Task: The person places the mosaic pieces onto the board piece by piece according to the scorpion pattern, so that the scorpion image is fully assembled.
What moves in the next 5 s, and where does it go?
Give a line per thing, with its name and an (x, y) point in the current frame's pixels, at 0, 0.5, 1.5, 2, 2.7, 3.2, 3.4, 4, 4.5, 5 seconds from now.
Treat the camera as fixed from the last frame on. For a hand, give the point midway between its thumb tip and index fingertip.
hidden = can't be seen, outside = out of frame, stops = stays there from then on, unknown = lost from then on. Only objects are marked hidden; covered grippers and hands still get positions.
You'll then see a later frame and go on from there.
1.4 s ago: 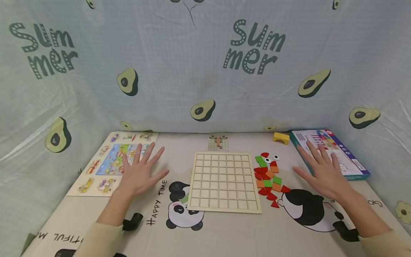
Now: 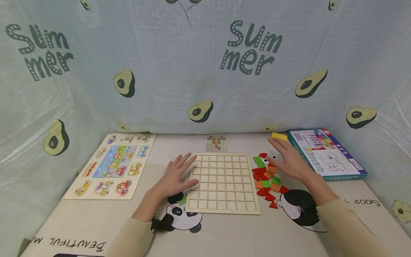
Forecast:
red quarter-circle mosaic piece: (263, 156) (263, 156) (263, 156) (263, 156) (262, 155) (261, 154) (261, 155) (260, 152) (248, 150) (238, 155)
left hand: (194, 168) (197, 175) (195, 184) unknown
right hand: (264, 149) (263, 148) (263, 153) (260, 154) (260, 155) (259, 155) (259, 156) (258, 154) (246, 151) (235, 158)

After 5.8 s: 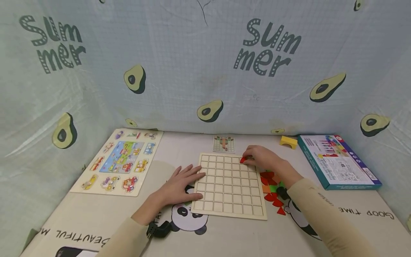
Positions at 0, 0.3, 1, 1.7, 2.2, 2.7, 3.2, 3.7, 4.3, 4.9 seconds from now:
green square mosaic piece: (266, 163) (266, 163) (266, 163) (266, 163) (265, 162) (262, 160) (252, 162) (246, 167) stops
right hand: (240, 162) (241, 162) (245, 159) (258, 163) (261, 163) (259, 160) (249, 163) (242, 168) (241, 169) (244, 165)

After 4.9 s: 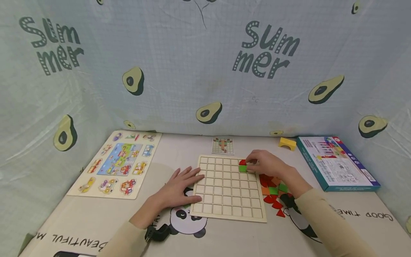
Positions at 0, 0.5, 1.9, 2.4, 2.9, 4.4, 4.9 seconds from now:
red quarter-circle mosaic piece: (263, 176) (263, 176) (263, 176) (263, 176) (263, 174) (251, 170) (250, 169)
right hand: (243, 167) (253, 162) (261, 177) (260, 177) (259, 175) (249, 169) (248, 169)

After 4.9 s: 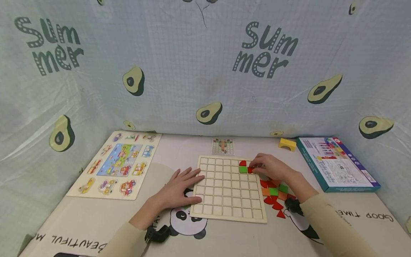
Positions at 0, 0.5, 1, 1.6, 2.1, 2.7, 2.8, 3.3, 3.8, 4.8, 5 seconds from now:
red quarter-circle mosaic piece: hidden hidden hidden (279, 171) (280, 171) (283, 172) (284, 172) (286, 169) (276, 162) (240, 164) (237, 165)
right hand: (248, 170) (251, 166) (262, 166) (273, 168) (276, 171) (279, 172) (279, 173) (280, 173) (270, 165) (234, 167) (231, 168)

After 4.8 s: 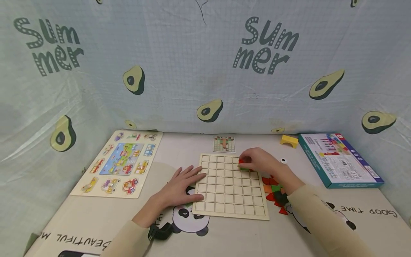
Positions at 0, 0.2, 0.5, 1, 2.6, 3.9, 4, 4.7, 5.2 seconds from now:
white eye mosaic piece: (277, 163) (277, 163) (277, 163) (277, 163) (277, 163) (269, 156) (265, 157) (243, 158) (236, 159)
right hand: (236, 165) (233, 166) (232, 168) (233, 169) (269, 157) (265, 158) (262, 157) (239, 159) (232, 160)

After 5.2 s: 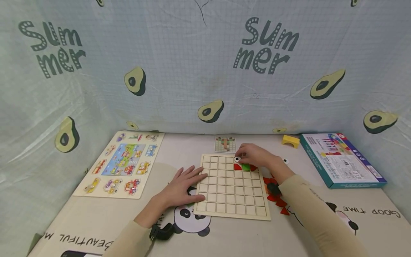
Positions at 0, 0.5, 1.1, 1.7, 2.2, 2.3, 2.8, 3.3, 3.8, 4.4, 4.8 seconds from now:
orange square mosaic piece: (282, 174) (282, 174) (282, 174) (282, 174) (282, 174) (282, 174) (282, 174) (283, 174) (278, 168) (254, 163) (243, 161)
right hand: (233, 160) (233, 161) (241, 159) (266, 163) (269, 162) (270, 163) (276, 172) (278, 174) (274, 168) (250, 163) (238, 162)

